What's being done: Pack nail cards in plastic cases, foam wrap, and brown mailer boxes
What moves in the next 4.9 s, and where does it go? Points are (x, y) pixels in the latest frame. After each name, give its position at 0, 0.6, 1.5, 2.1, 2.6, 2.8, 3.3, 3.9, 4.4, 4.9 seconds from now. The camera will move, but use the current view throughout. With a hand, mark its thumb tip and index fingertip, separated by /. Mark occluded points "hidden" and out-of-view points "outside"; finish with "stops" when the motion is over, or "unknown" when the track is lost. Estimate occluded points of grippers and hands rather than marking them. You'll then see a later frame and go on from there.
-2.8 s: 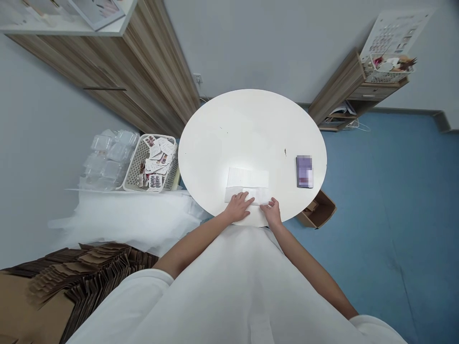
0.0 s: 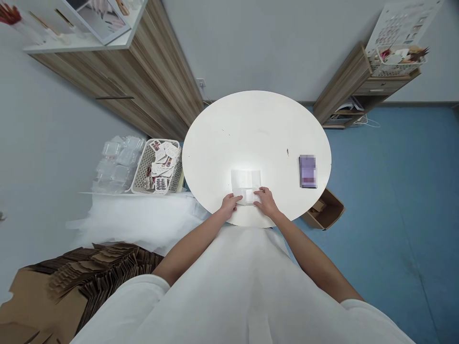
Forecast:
white foam-wrapped plastic case: (247, 187) (249, 187) (249, 186) (249, 192) (251, 194) (251, 193) (250, 191) (251, 192) (230, 184) (198, 166)
right hand: (256, 203)/(253, 194) (256, 199)/(252, 197) (254, 209)/(251, 200) (255, 212)/(249, 204) (256, 194)/(255, 198) (256, 191)/(256, 194) (254, 207)/(252, 195) (259, 202)/(259, 192) (236, 195)/(234, 187) (201, 177)/(203, 168)

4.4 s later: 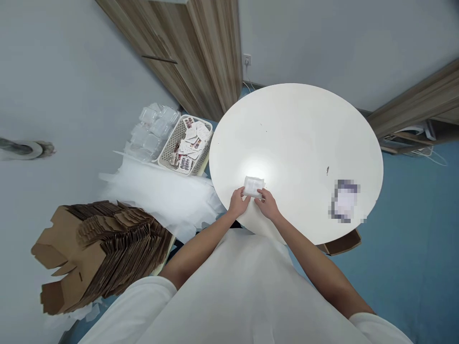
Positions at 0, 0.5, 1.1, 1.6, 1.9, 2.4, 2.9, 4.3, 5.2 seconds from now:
white foam-wrapped plastic case: (253, 186) (225, 156) stops
brown cardboard mailer box: (70, 256) (70, 256) (70, 256) (70, 256) (70, 256) (70, 256) (73, 253) (16, 276) (213, 213)
left hand: (249, 196)/(245, 188) (221, 168)/(219, 160) (219, 175)/(214, 166) (200, 216)/(200, 210) (141, 255)/(143, 245) (80, 283)/(81, 271) (99, 274)/(95, 263) (36, 313)/outside (170, 239)/(175, 228)
right hand: (256, 199)/(257, 190) (226, 169)/(230, 160) (234, 182)/(238, 173) (219, 212)/(218, 205) (185, 225)/(183, 216) (96, 258)/(83, 250) (83, 246)/(91, 244) outside (261, 235)/(258, 220)

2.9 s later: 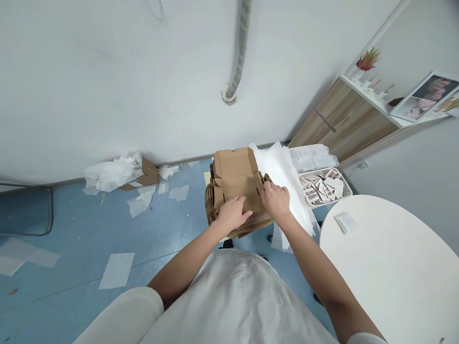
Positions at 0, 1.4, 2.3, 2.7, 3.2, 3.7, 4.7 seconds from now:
brown cardboard mailer box: (238, 181) (246, 173) (377, 271) (386, 310) (371, 299) (376, 299) (371, 297)
left hand: (250, 212)/(247, 201) (235, 202)/(213, 178) (332, 252)/(335, 247) (359, 280)/(367, 275) (353, 273)/(353, 267) (349, 301)/(363, 293) (344, 301)/(373, 288)
right hand: (266, 190)/(264, 191) (277, 175)/(281, 156) (435, 343)/(413, 320) outside outside outside (408, 330)/(398, 324)

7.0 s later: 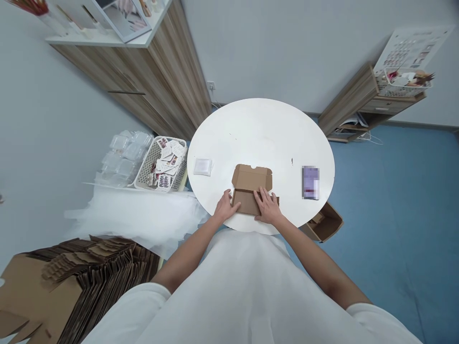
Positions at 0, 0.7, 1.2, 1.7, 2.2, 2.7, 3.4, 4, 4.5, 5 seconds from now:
white foam-wrapped plastic case: (203, 166) (203, 166) (203, 166) (203, 166) (203, 166) (203, 166) (203, 166) (204, 170) (221, 187) (263, 197)
brown cardboard mailer box: (250, 191) (253, 187) (253, 186) (254, 185) (257, 184) (263, 182) stops
left hand: (238, 204)/(231, 190) (244, 214)/(241, 184) (248, 213)/(242, 184) (249, 213)/(243, 185) (249, 208)/(238, 192) (254, 207)/(241, 192) (201, 177)/(194, 170) (205, 178)/(202, 171) (218, 189)/(217, 184) (254, 201)/(255, 197)

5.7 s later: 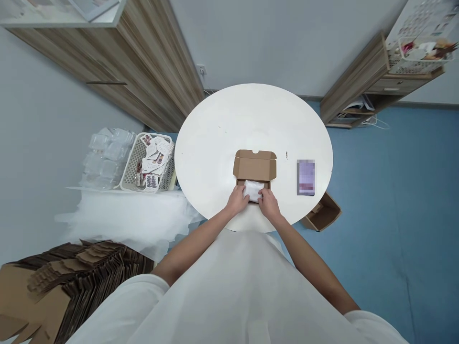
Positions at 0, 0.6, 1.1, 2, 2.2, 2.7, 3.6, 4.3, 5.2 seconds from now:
white foam-wrapped plastic case: (253, 190) (251, 190) (240, 194) (230, 188) (230, 188) (230, 188) (230, 188) hidden hidden
brown cardboard mailer box: (255, 177) (255, 177) (255, 177) (244, 179) (245, 174) (244, 179) (243, 191) (245, 186) (244, 187)
left hand: (248, 196)/(247, 188) (251, 201)/(249, 196) (241, 202)/(239, 196) (218, 163)/(229, 170) (217, 159)/(230, 163) (219, 167)/(230, 172) (228, 180)/(229, 190) (230, 188)/(225, 183) (233, 201)/(229, 183)
right hand: (262, 200)/(258, 194) (261, 200)/(257, 194) (248, 205)/(247, 197) (271, 164)/(259, 171) (274, 159)/(260, 164) (277, 171)/(264, 172) (263, 185)/(261, 184) (260, 189)/(265, 184) (255, 204)/(261, 188)

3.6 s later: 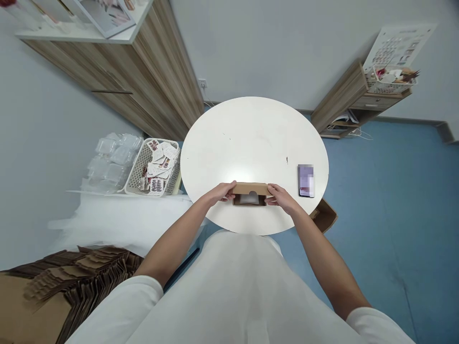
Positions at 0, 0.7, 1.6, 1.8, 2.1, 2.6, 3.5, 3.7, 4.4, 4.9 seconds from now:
brown cardboard mailer box: (250, 192) (249, 188) (249, 186) (250, 188) (250, 187) (249, 189) (251, 191) (255, 190) (280, 195) (282, 198)
left hand: (235, 182)/(236, 192) (236, 190)/(230, 186) (239, 203)/(235, 186) (240, 202)/(234, 184) (236, 193)/(233, 181) (237, 193)/(235, 184) (235, 202)/(234, 191) (240, 203)/(237, 192) (252, 204)/(246, 196) (251, 205)/(247, 204)
right hand: (268, 186)/(265, 186) (264, 191)/(268, 187) (260, 205)/(265, 190) (263, 203)/(267, 186) (268, 192)/(266, 185) (269, 191)/(265, 188) (266, 204)/(266, 192) (269, 203)/(271, 194) (283, 205)/(282, 199) (284, 206)/(285, 200)

